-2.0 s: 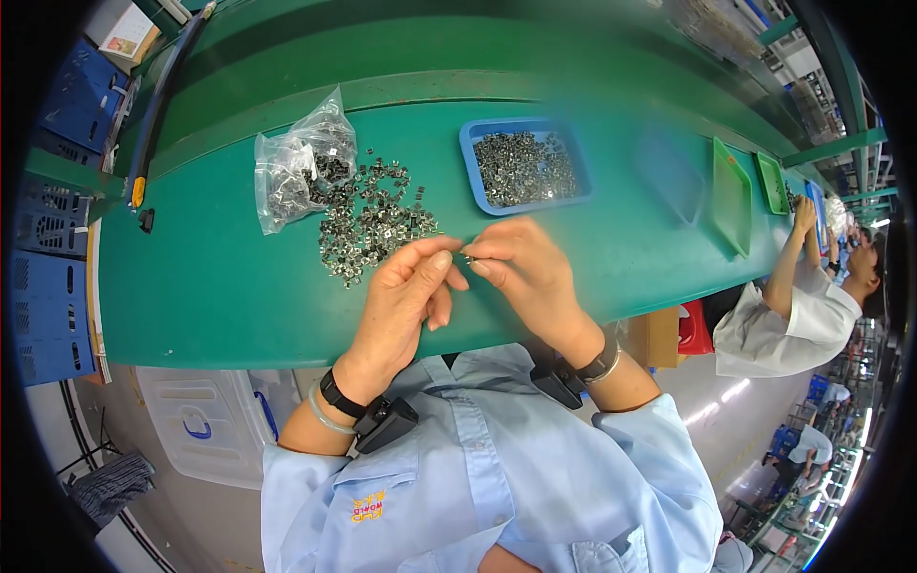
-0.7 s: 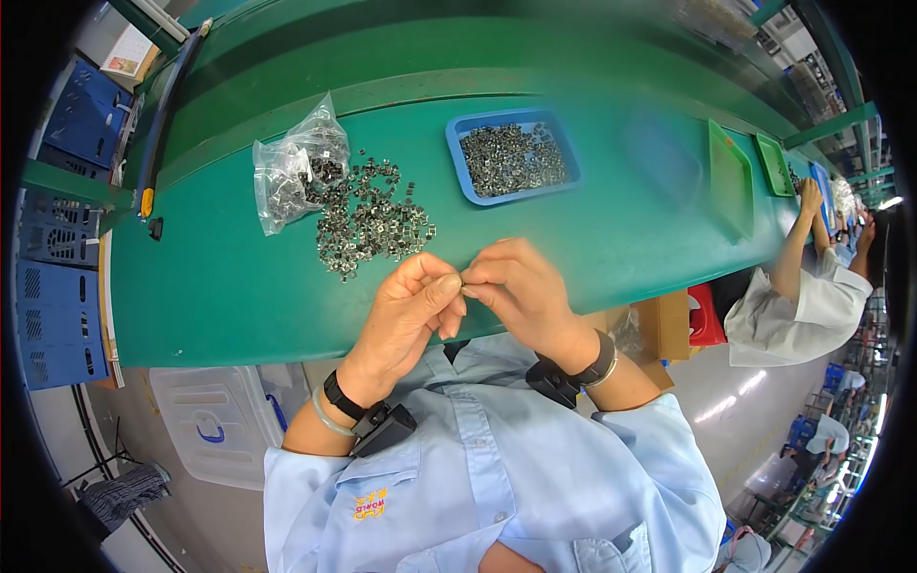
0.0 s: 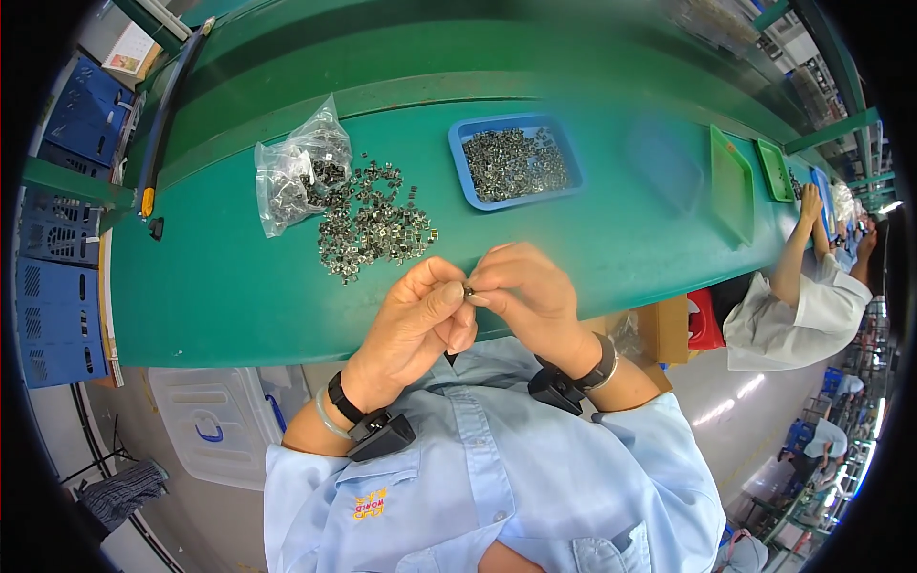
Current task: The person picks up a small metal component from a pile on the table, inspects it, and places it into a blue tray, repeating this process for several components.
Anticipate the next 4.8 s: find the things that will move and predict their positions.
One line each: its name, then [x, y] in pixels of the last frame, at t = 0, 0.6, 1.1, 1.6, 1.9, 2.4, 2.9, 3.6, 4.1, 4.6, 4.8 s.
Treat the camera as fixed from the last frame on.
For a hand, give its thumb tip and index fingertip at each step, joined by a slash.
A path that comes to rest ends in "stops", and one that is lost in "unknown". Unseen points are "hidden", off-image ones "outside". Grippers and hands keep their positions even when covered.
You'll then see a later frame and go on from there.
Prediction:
small metal component: hidden hidden hidden hidden hidden [437, 245] [446, 258] [461, 264] [468, 276] stops
left hand: [448, 281]/[460, 284] [453, 282]/[457, 290] [452, 275]/[461, 292] [380, 264]/[396, 270] unknown
right hand: [473, 297]/[476, 282] [473, 298]/[474, 288] [473, 294]/[476, 284] [505, 192]/[497, 181] [458, 237]/[443, 230] [455, 248]/[449, 239] [460, 264]/[453, 251] [469, 274]/[468, 259] [477, 281]/[482, 267] stops

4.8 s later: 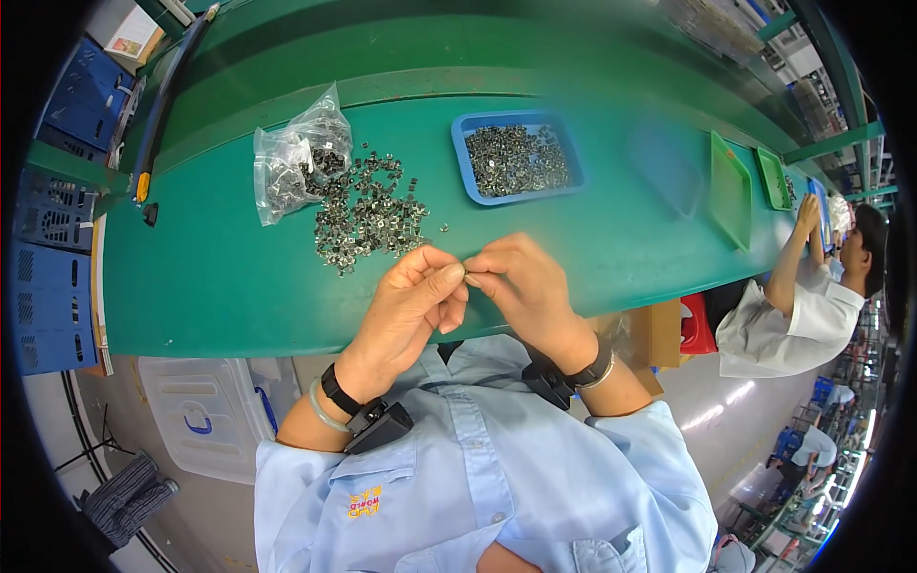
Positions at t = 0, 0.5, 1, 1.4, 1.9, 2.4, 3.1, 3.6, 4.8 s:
small metal component: [444, 228] [444, 228] [444, 228] [444, 228] [444, 228] [444, 228] [444, 228] [444, 228] [453, 268]
right hand: [472, 278]/[476, 263] [474, 288]/[478, 272] [473, 290]/[477, 279] [471, 283]/[473, 273] [470, 280]/[473, 269] [470, 281]/[477, 270] [481, 278]/[486, 267] [475, 281]/[479, 270] [460, 278]/[455, 261]

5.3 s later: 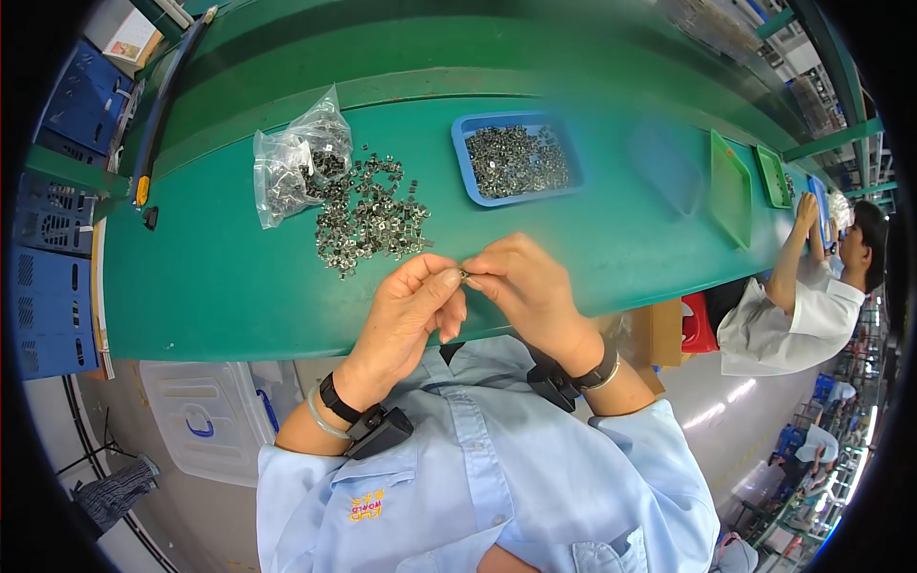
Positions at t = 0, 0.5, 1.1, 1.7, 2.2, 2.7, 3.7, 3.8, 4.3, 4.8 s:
small metal component: [464, 274] [466, 279] [467, 278] [475, 293] [474, 297] [478, 297] hidden hidden hidden hidden
small metal component: hidden hidden hidden hidden hidden hidden [470, 169] [470, 169] [471, 165] [477, 189]
left hand: [450, 268]/[461, 278] [453, 270]/[461, 278] [456, 272]/[458, 276] [457, 285]/[466, 289] [461, 285]/[467, 293] [462, 280]/[472, 296] [421, 274]/[435, 281] [420, 277]/[433, 283] [419, 279]/[435, 285] [415, 260]/[438, 263]
right hand: [472, 283]/[473, 265] [472, 284]/[476, 271] [475, 283]/[478, 273] [479, 297]/[484, 286] [480, 301]/[482, 291] [482, 303]/[487, 292] [532, 196]/[530, 180] [531, 197]/[529, 180] [480, 170]/[481, 155] [491, 199]/[491, 184]

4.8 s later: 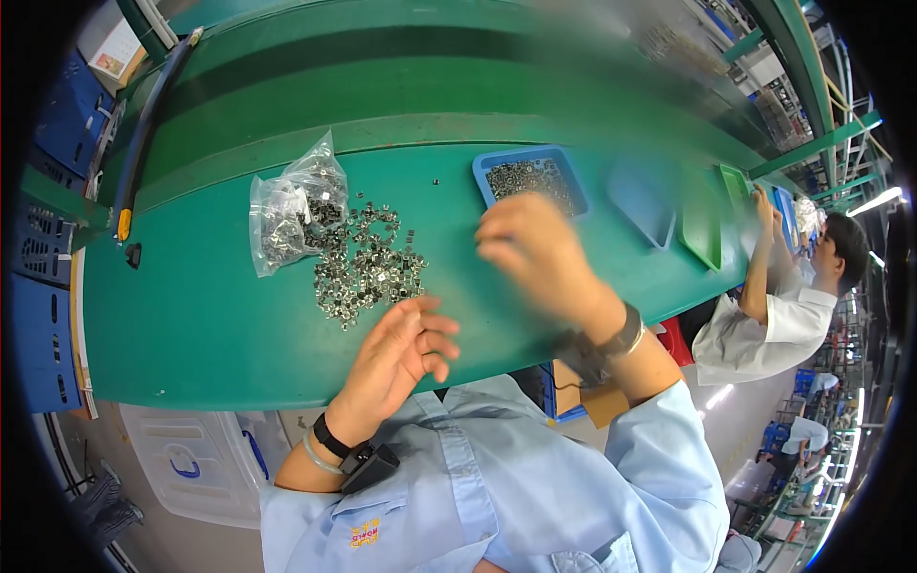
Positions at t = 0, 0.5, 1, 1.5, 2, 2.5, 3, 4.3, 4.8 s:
blue plastic tray of metal parts: [532, 183] [532, 183] [526, 191] [491, 209] stops
small metal component: [477, 241] [441, 290] [406, 338] [421, 339] [437, 341] [455, 319] [457, 326] [456, 334] [466, 326]
left hand: [419, 311]/[440, 312] [412, 317]/[432, 323] [387, 311]/[420, 310] [372, 292]/[430, 269] [411, 303]/[450, 280] [434, 317]/[461, 311] [446, 327]/[457, 321] [444, 328]/[451, 330] [448, 324]/[457, 330]
right hand: [490, 249]/[490, 236] [447, 187]/[449, 176] [499, 240]/[507, 226] [452, 331]/[450, 317] [457, 337]/[455, 323] [468, 330]/[471, 313] [466, 332]/[471, 315] [462, 343]/[467, 332] [472, 334]/[476, 324]

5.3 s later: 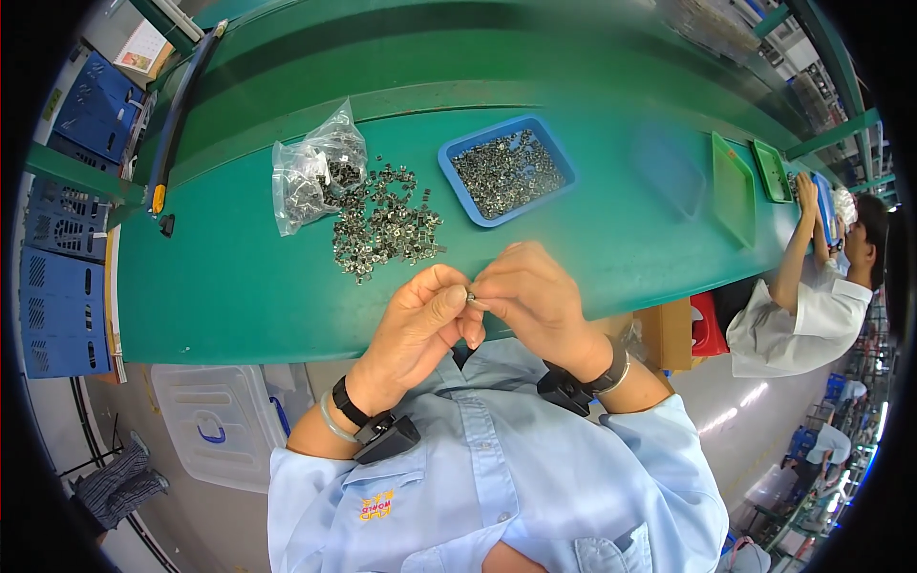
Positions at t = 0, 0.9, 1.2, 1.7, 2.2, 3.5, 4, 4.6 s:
small metal component: hidden hidden hidden hidden [445, 262] [464, 282] [463, 290] [465, 290]
right hand: [480, 301]/[482, 289] [483, 299]/[485, 291] [486, 288]/[489, 279] [465, 218]/[465, 204] [460, 268]/[460, 252] [474, 286]/[474, 272] [471, 295]/[473, 282] [473, 297]/[475, 284]

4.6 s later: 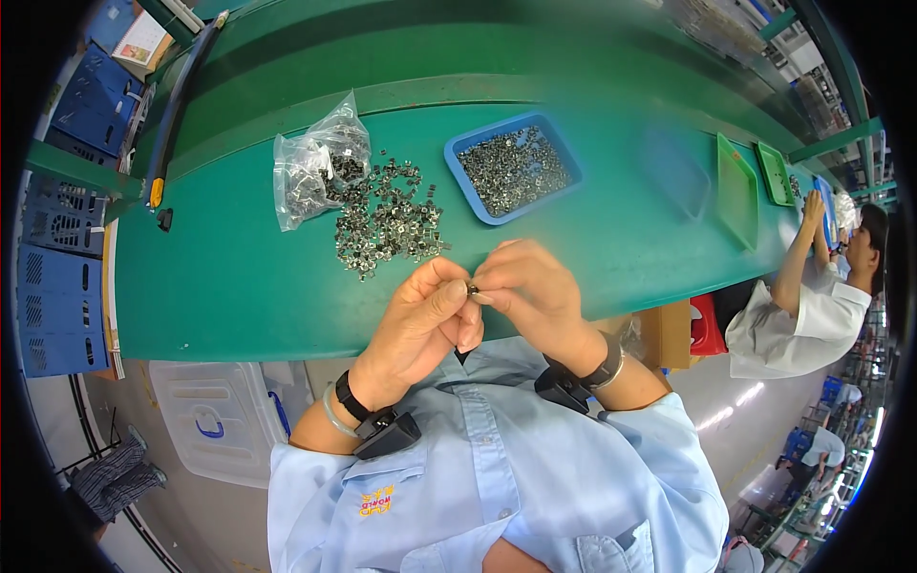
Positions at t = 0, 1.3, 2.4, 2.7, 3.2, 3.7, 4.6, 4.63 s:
small metal component: [471, 289] [491, 252] hidden hidden hidden hidden hidden hidden
small metal component: hidden hidden [452, 261] [464, 271] [468, 277] [474, 282] [479, 288] [479, 290]
left hand: [451, 280]/[463, 288] [439, 257]/[456, 266] [426, 270]/[444, 270] [447, 267]/[465, 270] [455, 272]/[472, 277] [462, 275]/[469, 279] [458, 280]/[468, 286] [458, 282]/[468, 287]
right hand: [479, 296]/[481, 283] [496, 253]/[500, 241] [462, 266]/[468, 251] [467, 284]/[481, 269] [477, 289]/[484, 272] [484, 285]/[487, 275] [483, 298]/[486, 285] [483, 300]/[487, 287]

